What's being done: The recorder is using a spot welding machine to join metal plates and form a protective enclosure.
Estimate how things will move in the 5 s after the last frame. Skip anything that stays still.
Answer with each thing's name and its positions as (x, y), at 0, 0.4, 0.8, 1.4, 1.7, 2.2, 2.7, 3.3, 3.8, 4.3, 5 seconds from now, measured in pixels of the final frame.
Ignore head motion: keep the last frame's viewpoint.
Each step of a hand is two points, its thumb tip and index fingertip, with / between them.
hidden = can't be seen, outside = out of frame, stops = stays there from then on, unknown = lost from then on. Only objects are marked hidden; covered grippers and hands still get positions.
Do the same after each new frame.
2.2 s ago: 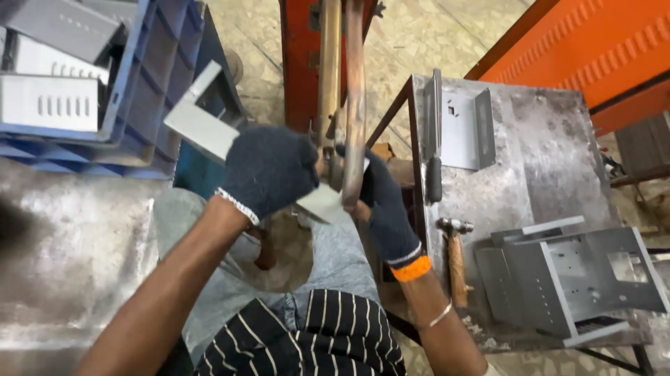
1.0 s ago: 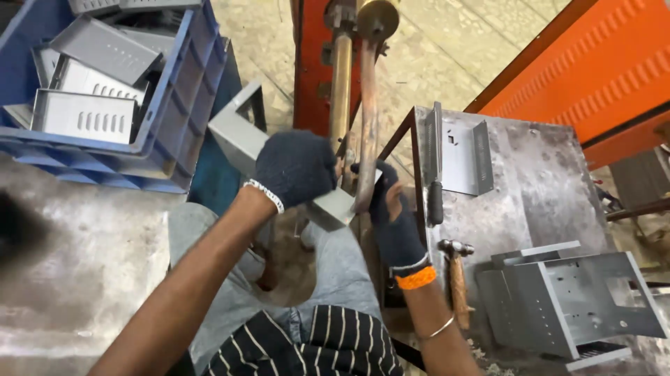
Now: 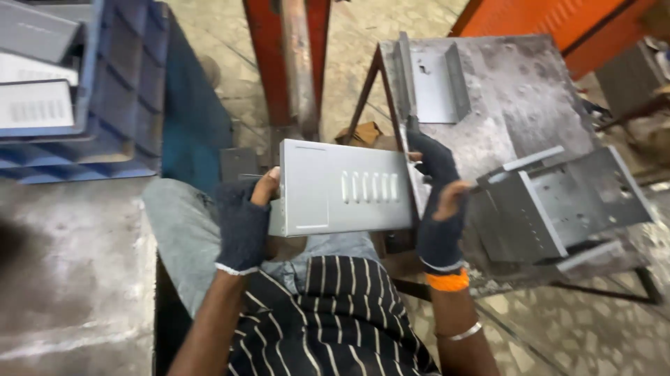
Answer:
gray metal enclosure with louvered end: (343, 188) (350, 186) (360, 162) (366, 158) (368, 159) (269, 194) (267, 190) (321, 194) (449, 205) (583, 155) (509, 186)
ball-peen hammer with wooden handle: hidden hidden (433, 184) (347, 257) (348, 247) (385, 232) (369, 224) (420, 182) (444, 175) stops
left hand: (275, 172)/(273, 206) (280, 186)/(284, 197) (299, 174)/(299, 189) (300, 170)/(305, 189) (303, 168)/(308, 185) (299, 153)/(303, 186) (310, 167)/(309, 191) (351, 170)/(342, 191) (453, 188)/(427, 216) (461, 201)/(462, 200) (472, 209)/(447, 175)
right hand: (466, 177)/(411, 147) (448, 172)/(411, 137) (422, 196)/(433, 188) (320, 269)/(332, 234) (325, 249)/(331, 245) (371, 208)/(365, 219) (355, 211)/(359, 222) (419, 176)/(423, 173) (496, 149)/(471, 169) outside/(654, 186) (564, 229)/(602, 225)

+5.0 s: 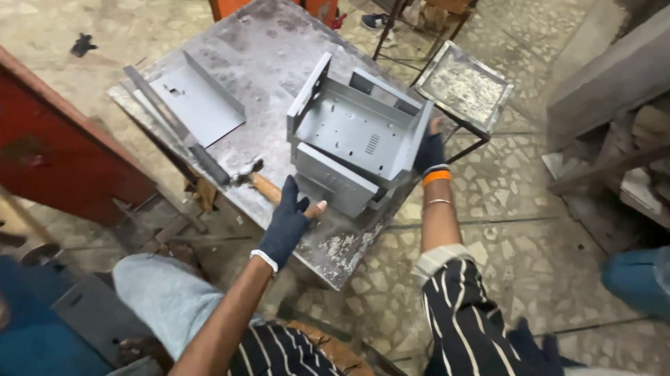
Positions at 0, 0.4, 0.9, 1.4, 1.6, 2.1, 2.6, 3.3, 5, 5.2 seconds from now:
perforated gray metal chassis plate: hidden hidden hidden outside outside hidden outside outside outside (1, 106)
left hand: (325, 200)/(290, 177) (321, 190)/(293, 171) (243, 218)/(233, 197) outside outside outside outside outside outside outside
right hand: (423, 136)/(445, 113) (431, 143)/(429, 132) (264, 148)/(266, 128) outside outside outside outside outside outside (146, 101)/(131, 73)

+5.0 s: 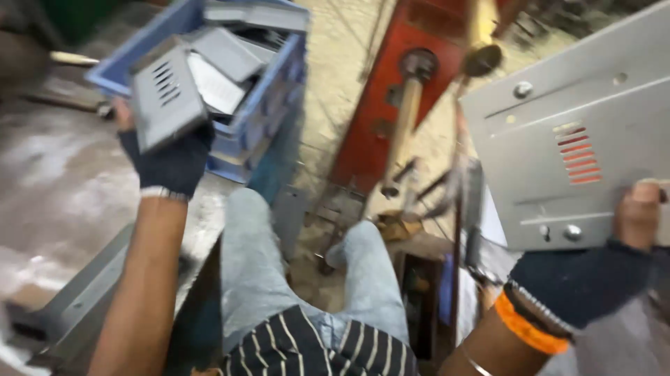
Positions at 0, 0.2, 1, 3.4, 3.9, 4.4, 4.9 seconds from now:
perforated gray metal chassis plate: (576, 141) (600, 205) (462, 213) (528, 190) (534, 197) (524, 176) (512, 160)
small louvered metal plate: (167, 94) (261, 147) (367, 225) (406, 229) (432, 254) (440, 253) (458, 237)
left hand: (132, 109)/(164, 85) (215, 152)/(266, 130) (360, 209)/(368, 220) (388, 192)/(382, 164) (423, 206)/(437, 196) (424, 208)/(438, 205) (439, 214)/(448, 188)
right hand: (644, 194)/(641, 196) (591, 241)/(582, 214) (419, 240)/(438, 232) (477, 237)/(475, 216) (501, 234)/(492, 222) (497, 225)/(495, 206) (505, 192)/(500, 180)

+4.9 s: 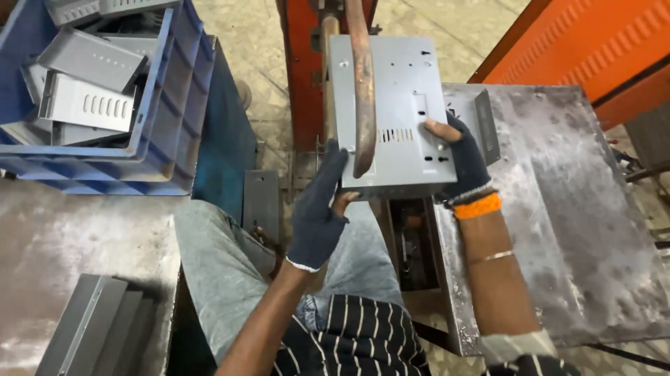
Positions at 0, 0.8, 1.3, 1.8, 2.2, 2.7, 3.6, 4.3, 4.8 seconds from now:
ball-peen hammer with wooden handle: (469, 245) (469, 245) (469, 245) (469, 245) (469, 245) (473, 249) (441, 291) (455, 303) (509, 290)
perforated gray metal chassis plate: (389, 113) (367, 117) (345, 126) (321, 123) (380, 137) (367, 193) (385, 184) (378, 182) (393, 161)
small louvered metal plate: (396, 192) (372, 197) (347, 208) (307, 203) (351, 209) (322, 223) (343, 226) (333, 220) (328, 192)
left hand: (350, 188)/(348, 158) (336, 201)/(319, 171) (299, 198)/(293, 183) (265, 185)/(258, 164) (311, 192)/(303, 167) (328, 187)/(316, 202) (324, 201)/(331, 224) (315, 206)/(317, 204) (319, 182)/(301, 151)
right hand: (433, 126)/(429, 113) (408, 129)/(404, 118) (380, 139)/(379, 128) (365, 145)/(364, 129) (408, 164)/(405, 151) (434, 217)/(456, 209) (396, 262)/(401, 246) (420, 289)/(430, 269) (439, 185)/(456, 165)

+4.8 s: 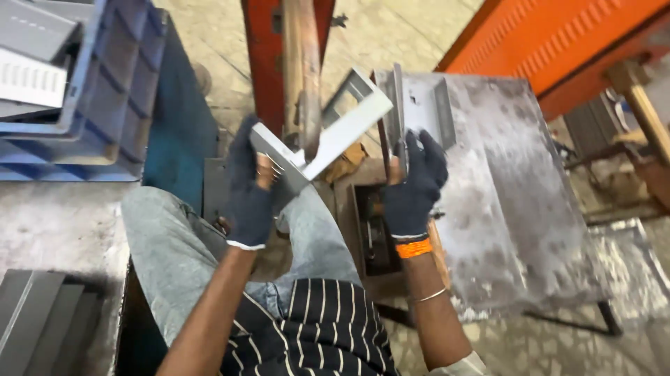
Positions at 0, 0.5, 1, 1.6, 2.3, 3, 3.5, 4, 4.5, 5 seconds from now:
perforated gray metal chassis plate: (340, 134) (343, 136) (343, 124) (328, 108) (347, 140) (173, 134) (168, 58) (175, 50) (184, 55) (244, 130)
small louvered metal plate: (276, 167) (263, 149) (271, 141) (254, 125) (264, 164) (296, 154) (274, 95) (284, 88) (290, 93) (338, 142)
left hand: (266, 157)/(245, 125) (303, 168)/(279, 105) (304, 175)/(286, 113) (300, 157)/(286, 106) (230, 154)/(289, 138) (276, 138)/(250, 166) (269, 118)/(253, 133) (273, 123)/(261, 130) (285, 115)/(271, 120) (298, 153)/(277, 168)
right hand: (389, 159)/(404, 139) (334, 134)/(346, 160) (335, 139)/(350, 163) (329, 132)/(342, 151) (330, 150)/(352, 173) (318, 178)/(327, 134) (299, 165)/(318, 109) (313, 160)/(326, 108) (341, 126)/(320, 112) (366, 141)/(343, 144)

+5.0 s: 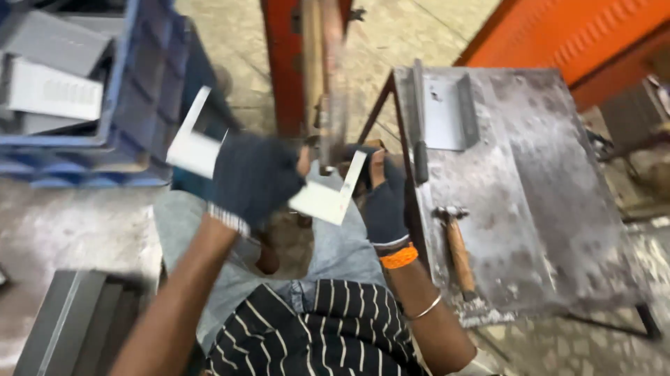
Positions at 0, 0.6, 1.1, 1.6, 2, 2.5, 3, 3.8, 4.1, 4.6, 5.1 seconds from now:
perforated gray metal chassis plate: (256, 178) (536, 225) (523, 246) stops
small louvered metal plate: (353, 180) (489, 237) (472, 253) stops
perforated gray metal chassis plate: (58, 319) (58, 319) (58, 319) outside (111, 138) (150, 120) (470, 98) (347, 149) (352, 165) (344, 134) (364, 108)
small louvered metal plate: (58, 43) (58, 43) (58, 43) (58, 43) (58, 43) (69, 71) (173, 165) (267, 190) (285, 195) (282, 178) (295, 131)
left hand: (311, 167)/(290, 181) (470, 255)/(481, 236) (168, 244)/(144, 231) (39, 334)/(28, 309) (11, 107)/outside (41, 69)/(40, 75) (152, 161)/(173, 153) (240, 185)/(269, 205) (268, 181)/(291, 207) (300, 185)/(285, 158) (330, 181)/(275, 107)
right hand: (380, 153)/(357, 155) (524, 230)/(514, 237) (337, 213)/(340, 201) (89, 298)/(34, 274) (171, 183)/(192, 154) (202, 178)/(223, 154) (476, 148)/(471, 135) (360, 178)/(361, 164) (346, 210)/(356, 187) (350, 188)/(348, 163) (365, 140)/(374, 129)

